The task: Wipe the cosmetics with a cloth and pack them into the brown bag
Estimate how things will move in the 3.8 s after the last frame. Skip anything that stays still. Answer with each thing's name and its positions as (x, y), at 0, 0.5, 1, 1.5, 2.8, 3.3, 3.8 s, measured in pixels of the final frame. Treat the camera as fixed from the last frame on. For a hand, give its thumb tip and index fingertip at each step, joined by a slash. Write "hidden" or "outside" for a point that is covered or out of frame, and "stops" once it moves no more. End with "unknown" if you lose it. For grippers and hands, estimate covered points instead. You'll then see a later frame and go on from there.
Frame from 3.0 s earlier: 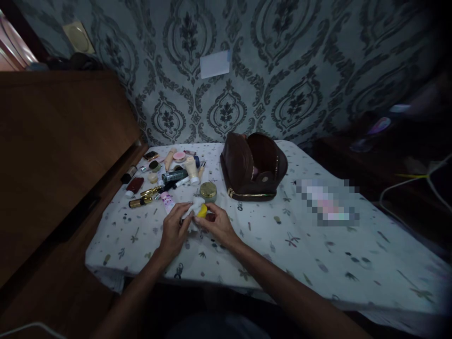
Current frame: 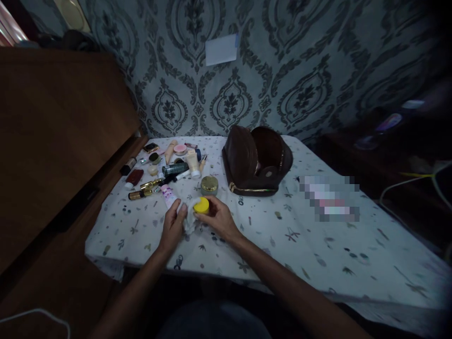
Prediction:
white cloth: (189, 218) (198, 213) (195, 204) (259, 187) (256, 191) stops
small jar with yellow lid: (201, 207) (207, 215) (203, 215) (293, 144) hidden hidden (260, 169)
left hand: (185, 204)/(186, 206) (200, 218)/(198, 217) (200, 197)/(191, 203) (260, 187)/(263, 164) (248, 195)/(262, 180) stops
right hand: (194, 214)/(198, 202) (198, 221)/(199, 214) (194, 227)/(198, 211) (281, 149)/(285, 140) unknown

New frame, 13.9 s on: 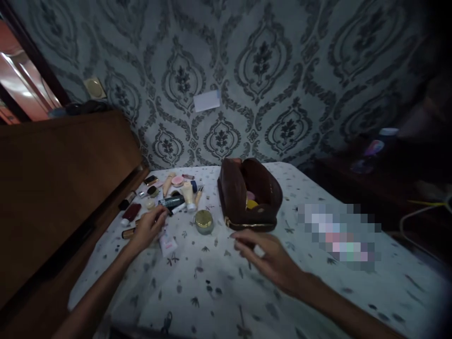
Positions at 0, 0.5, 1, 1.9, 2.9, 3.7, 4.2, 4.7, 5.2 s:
white cloth: (151, 233) (151, 233) (151, 233) (150, 233) (171, 254) (166, 252) (166, 259) (169, 249) (187, 254)
round jar with pink lid: (178, 182) (179, 179) (175, 171) (186, 245) (189, 245) (182, 260) (185, 245) (182, 243) (185, 241)
left hand: (168, 212)/(168, 217) (181, 179)/(180, 175) (179, 176)/(178, 169) (144, 236)/(152, 228) (170, 250)/(165, 273) (172, 235)/(161, 247) (170, 246)/(168, 254) (165, 250)/(168, 251) (172, 268)/(184, 247)
right hand: (237, 243)/(230, 240) (182, 241)/(178, 241) (186, 240)/(182, 235) (175, 261)/(184, 231) (179, 257)/(185, 230) (171, 276)/(173, 243) (172, 264)/(184, 227) (183, 243)/(181, 234) (186, 239)/(184, 237)

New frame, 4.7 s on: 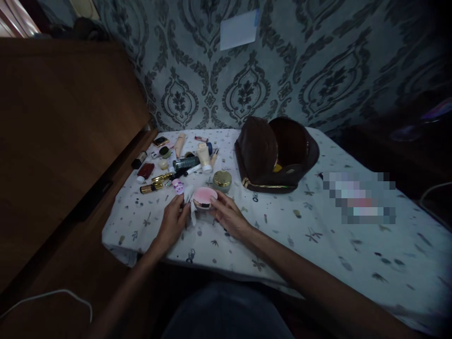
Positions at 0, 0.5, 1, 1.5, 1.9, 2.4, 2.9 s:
white cloth: (190, 203) (211, 208) (195, 193) (203, 197) (212, 199) (200, 196) (199, 198)
round jar with pink lid: (205, 199) (207, 197) (208, 205) (210, 205) (216, 198) (210, 200) (214, 195)
left hand: (190, 203)/(192, 205) (198, 218)/(212, 201) (194, 198)/(197, 201) (196, 204)/(202, 199) (194, 211)/(207, 196) (192, 199)/(198, 194) (197, 208)/(201, 206)
right hand: (210, 197)/(204, 190) (212, 194)/(207, 193) (211, 207)/(201, 194) (214, 198)/(202, 197) (225, 183)/(205, 189) (216, 203)/(206, 187) (216, 198)/(213, 186)

